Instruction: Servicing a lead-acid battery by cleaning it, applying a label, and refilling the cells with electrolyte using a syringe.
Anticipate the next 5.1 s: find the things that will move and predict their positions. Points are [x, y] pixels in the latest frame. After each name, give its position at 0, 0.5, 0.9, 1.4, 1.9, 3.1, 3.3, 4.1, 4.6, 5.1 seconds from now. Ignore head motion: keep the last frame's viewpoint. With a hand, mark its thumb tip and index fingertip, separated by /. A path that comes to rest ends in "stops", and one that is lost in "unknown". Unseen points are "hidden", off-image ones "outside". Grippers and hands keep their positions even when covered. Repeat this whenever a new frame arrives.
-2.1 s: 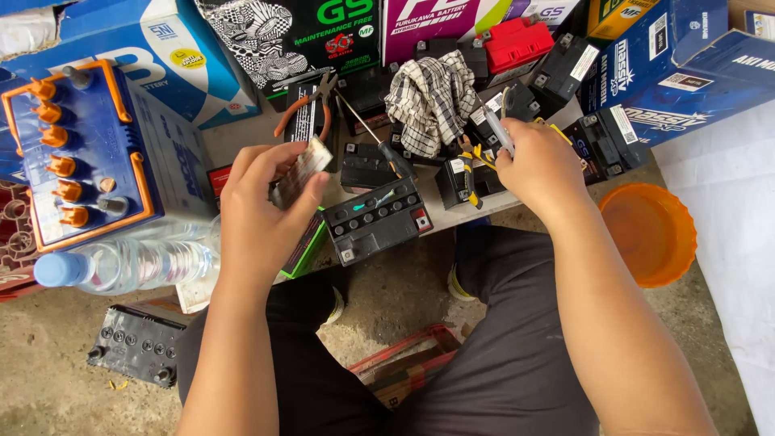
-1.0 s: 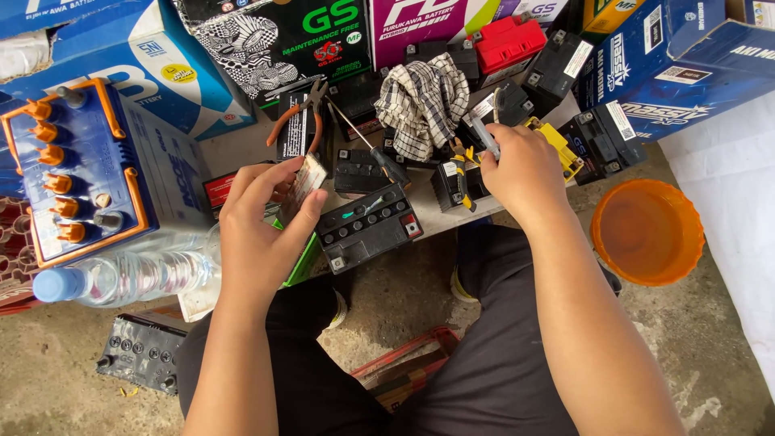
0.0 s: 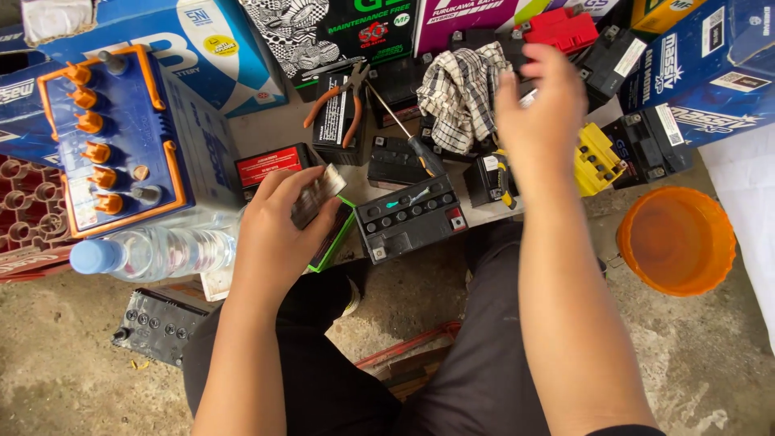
checkered cloth: [460, 97] [445, 94] [493, 114] [418, 202] [399, 279] [439, 201] [403, 201] [440, 203] [425, 199] [503, 210]
white labeled battery cover strip: [317, 194] [319, 192] [306, 198] [343, 234] [339, 245] [350, 225] [356, 220] [357, 221] [352, 223] [332, 227]
left hand: [335, 206]/[320, 173] [336, 201]/[321, 172] [322, 209]/[313, 177] [362, 241]/[343, 198] [362, 239]/[357, 199] [373, 237]/[342, 186] [376, 234]/[346, 182] [376, 234]/[347, 186] [374, 233]/[341, 186] [349, 235]/[329, 204]
right hand: [507, 79]/[527, 52] [447, 98]/[485, 46] [529, 101]/[565, 104] [432, 231]/[428, 188] [406, 290]/[406, 264] [439, 229]/[441, 202] [400, 241]/[397, 211] [443, 228]/[442, 205] [436, 216]/[426, 198] [517, 188]/[543, 160]

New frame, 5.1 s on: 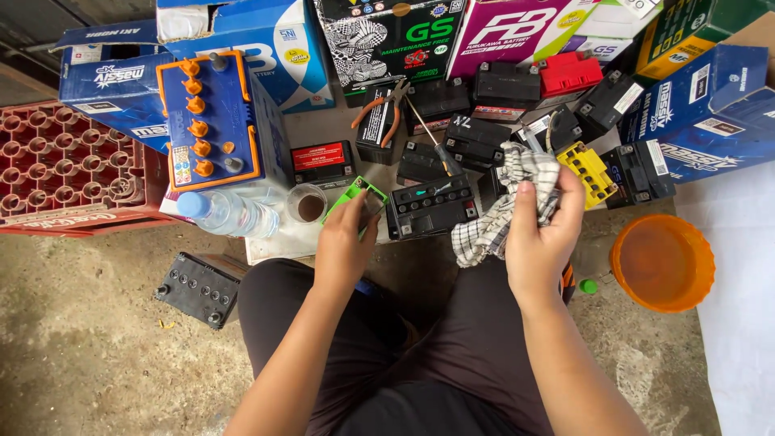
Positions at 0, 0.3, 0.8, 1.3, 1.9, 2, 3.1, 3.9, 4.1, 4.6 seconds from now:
checkered cloth: [511, 200] [464, 195] [456, 190] [449, 191] [410, 199] [406, 201] [414, 197] [436, 196] [402, 205] [402, 201]
white labeled battery cover strip: [366, 208] [367, 204] [347, 221] stops
small black battery with red terminal: [431, 207] [431, 207] [431, 207] [414, 215] [434, 205] [437, 207] [431, 206] [408, 216] [431, 212] [433, 210]
left hand: [377, 219]/[365, 190] [378, 211]/[368, 189] [403, 260]/[388, 186] [419, 249]/[396, 186] [412, 248]/[396, 189] [410, 245]/[395, 190] [414, 249]/[395, 188] [412, 247]/[389, 189] [410, 248]/[392, 195] [408, 241]/[391, 190]
right hand: [523, 184]/[545, 164] [447, 209]/[461, 188] [442, 204]/[449, 194] [440, 204]/[444, 194] [407, 217]/[408, 206] [394, 225]/[396, 213] [407, 216]/[406, 207] [424, 212]/[427, 201] [388, 231]/[388, 217] [384, 225]/[388, 212]

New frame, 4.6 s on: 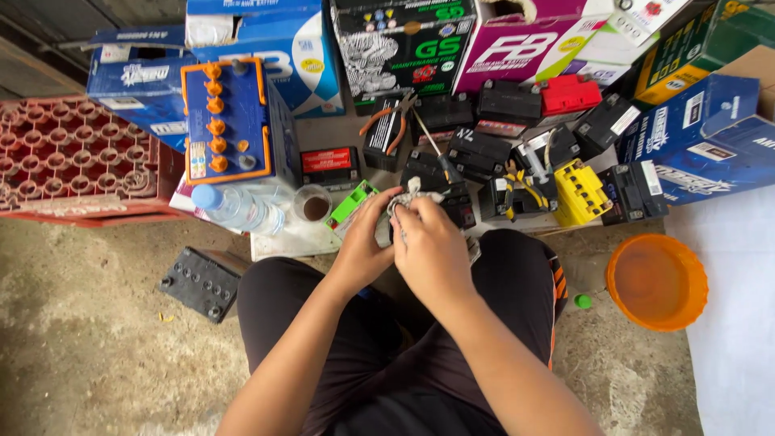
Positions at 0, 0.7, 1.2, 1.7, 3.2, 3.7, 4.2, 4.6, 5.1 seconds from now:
checkered cloth: [409, 201] [430, 203] [429, 204] [437, 195] [473, 270] [475, 258] [439, 227] [446, 241] [452, 226]
small black battery with red terminal: [438, 211] [411, 213] [417, 217] [413, 216] [439, 216] [439, 215] [436, 212] [437, 214] [426, 214]
left hand: [413, 241]/[399, 190] [415, 245]/[397, 190] [405, 256]/[381, 211] [417, 246]/[396, 189] stops
right hand: [391, 222]/[395, 210] [413, 224]/[418, 212] [410, 226]/[414, 216] [422, 215]/[426, 205] [480, 241]/[479, 233] [475, 237]/[481, 226] [417, 243]/[420, 231] [424, 260]/[427, 248] [433, 241]/[435, 230]

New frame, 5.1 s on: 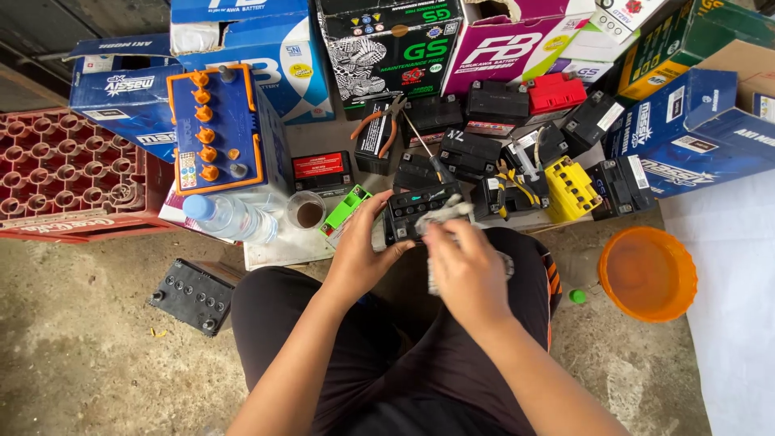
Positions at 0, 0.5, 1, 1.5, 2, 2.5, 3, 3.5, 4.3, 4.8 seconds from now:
checkered cloth: [446, 223] [446, 226] [477, 250] [454, 110] [439, 108] stops
white labeled battery cover strip: [345, 223] [345, 223] [353, 219] [360, 216] [356, 212] [429, 216] [436, 200] [424, 199] stops
left hand: [413, 246]/[390, 192] [413, 245]/[390, 191] [399, 249]/[380, 188] [361, 235]/[354, 203] [357, 227]/[346, 187] [420, 233]/[419, 178] [392, 214]/[377, 183] [393, 211]/[389, 193] [394, 207]/[389, 198] [392, 200]/[389, 196]
right hand: [427, 240]/[429, 228] [431, 237]/[434, 224] [471, 220]/[465, 208] [461, 108]/[472, 89] [508, 186]/[524, 157] [448, 226]/[451, 192] [468, 202]/[470, 181] [453, 198]/[456, 176] [452, 185]/[448, 172] [448, 185]/[445, 171]

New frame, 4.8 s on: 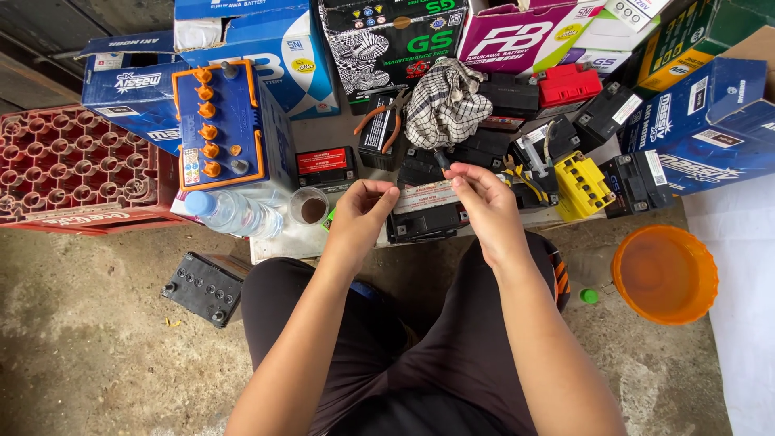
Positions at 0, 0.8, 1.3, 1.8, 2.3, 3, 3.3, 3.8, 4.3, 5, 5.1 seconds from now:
white labeled battery cover strip: [427, 196] [428, 197] [429, 194] [420, 201] [335, 117] [303, 112] [302, 121] [303, 118] [314, 116] stops
small black battery with red terminal: [426, 218] [426, 218] [427, 212] [415, 214] [329, 128] [305, 123] [306, 131] [307, 131] [315, 129] stops
left hand: [396, 195]/[393, 192] [396, 201]/[401, 188] [396, 198]/[397, 178] [422, 246]/[389, 170] [318, 192]/[256, 145] [295, 265]/[275, 246] [299, 261]/[280, 242] [298, 258]/[282, 239] [360, 273]/[365, 259] [415, 307]/[419, 290] [394, 282]/[397, 270]
right hand: [452, 181]/[450, 166] [454, 184]/[452, 165] [435, 249]/[458, 150] [436, 241]/[424, 181] [345, 171]/[341, 98] [325, 146]/[312, 98] [332, 146]/[314, 108] [323, 143]/[309, 96] [383, 252]/[391, 221] [393, 264]/[400, 238] [433, 249]/[453, 221]

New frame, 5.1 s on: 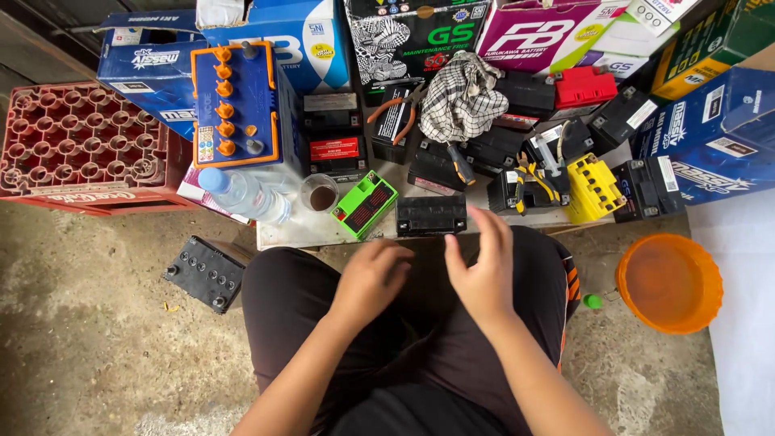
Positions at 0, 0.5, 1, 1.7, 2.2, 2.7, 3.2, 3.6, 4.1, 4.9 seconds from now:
orange-handled pliers: [400, 110] [400, 110] [400, 110] [400, 110] [400, 110] [393, 103] [341, 127] [347, 126] [339, 128] [339, 128]
left hand: [405, 268]/[409, 256] [417, 239]/[425, 182] [422, 234]/[426, 184] [413, 190]/[395, 156] [423, 137]/[397, 88] [398, 126]/[381, 82] [352, 144]/[325, 119] [361, 149]/[333, 120] [420, 151]/[387, 92] [414, 134]/[377, 95]
right hand: [448, 235]/[470, 207] [422, 237]/[469, 205] [429, 230]/[471, 197] [494, 229]/[518, 198] [495, 226]/[529, 200] [496, 223]/[526, 195] [494, 223]/[523, 195] stops

